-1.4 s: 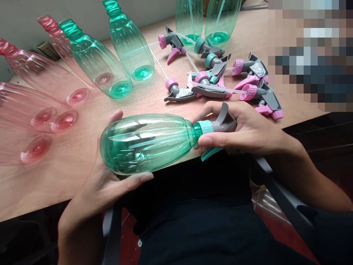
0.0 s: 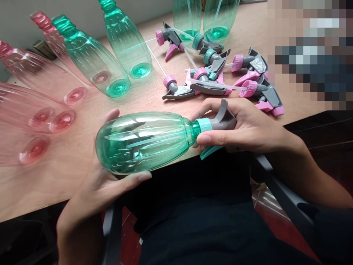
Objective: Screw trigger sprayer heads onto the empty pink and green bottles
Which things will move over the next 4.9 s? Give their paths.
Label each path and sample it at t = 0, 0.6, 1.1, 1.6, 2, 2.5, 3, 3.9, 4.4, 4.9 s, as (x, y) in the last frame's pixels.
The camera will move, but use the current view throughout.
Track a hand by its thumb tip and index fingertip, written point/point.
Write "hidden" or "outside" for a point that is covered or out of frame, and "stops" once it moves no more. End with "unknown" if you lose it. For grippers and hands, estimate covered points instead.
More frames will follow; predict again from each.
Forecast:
left hand: (151, 172)/(117, 110) (151, 173)/(117, 111) (149, 172)/(116, 111) (151, 173)/(115, 111) (151, 176)/(115, 111) (152, 176)/(113, 111) (153, 177)/(115, 112) (156, 169)/(115, 111) (154, 167)/(93, 109) (144, 166)/(110, 117)
right hand: (196, 148)/(193, 131) (197, 144)/(192, 131) (196, 146)/(193, 133) (196, 145)/(194, 132) (196, 147)/(193, 132) (196, 146)/(193, 132) (197, 146)/(195, 134) (197, 139)/(200, 133) (190, 121)/(197, 120) (209, 116)/(189, 115)

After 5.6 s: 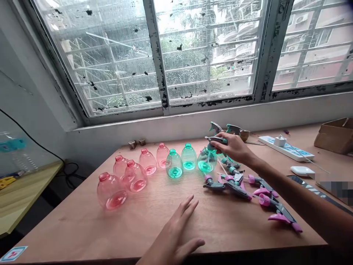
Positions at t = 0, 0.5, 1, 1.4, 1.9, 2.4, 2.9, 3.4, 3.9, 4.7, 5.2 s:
green spray bottle with trigger head: (208, 158) (207, 154) (241, 141) (266, 151) (261, 151) (263, 152) stops
pink plastic bottle: (111, 192) (111, 192) (111, 192) (111, 192) (110, 190) (165, 202) (183, 201) (184, 199) (189, 203) (199, 210) (202, 215)
pink and gray trigger sprayer head: (236, 188) (236, 188) (236, 188) (236, 188) (236, 188) (236, 188) (240, 181) (248, 170) (280, 182) (244, 211) (249, 216)
left hand: (202, 244)/(199, 202) (197, 233)/(188, 194) (196, 228)/(186, 191) (201, 232)/(182, 189) (126, 182)/(92, 176) (168, 207)/(151, 188) (198, 222)/(180, 193) (196, 220)/(178, 190) (196, 222)/(180, 191) (198, 226)/(181, 189) (203, 240)/(185, 190)
right hand: (211, 142)/(213, 143) (206, 138)/(207, 137) (240, 119)/(243, 117) (264, 133)/(267, 130) (262, 134)/(270, 134) (245, 187)/(243, 174) (241, 186)/(234, 176) (242, 168)/(239, 163) (269, 180)/(266, 176) (227, 216)/(227, 204) (232, 219)/(231, 212)

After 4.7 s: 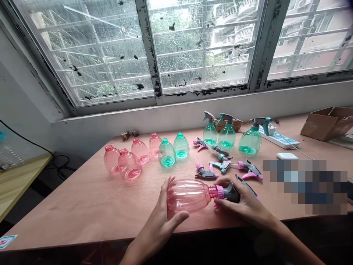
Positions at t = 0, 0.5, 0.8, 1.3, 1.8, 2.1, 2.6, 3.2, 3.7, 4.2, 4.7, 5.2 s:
pink plastic bottle: (190, 196) (192, 201) (191, 199) (192, 200) (195, 201) (195, 201) (195, 199) (196, 202) (196, 204) stops
pink and gray trigger sprayer head: (228, 194) (232, 198) (230, 196) (229, 200) (232, 199) stops
left hand: (185, 209)/(171, 177) (190, 221)/(174, 178) (190, 217)/(177, 179) (185, 212)/(171, 177) (194, 222)/(178, 180) (190, 215)/(177, 181) (191, 223)/(175, 178) (190, 226)/(175, 180) (191, 229)/(175, 180) stops
right hand: (213, 199)/(214, 188) (217, 202)/(217, 196) (216, 201)/(214, 192) (215, 203)/(215, 196) (217, 203)/(217, 197) (218, 204)/(217, 197) (218, 203)/(218, 197) (219, 203)/(217, 195) stops

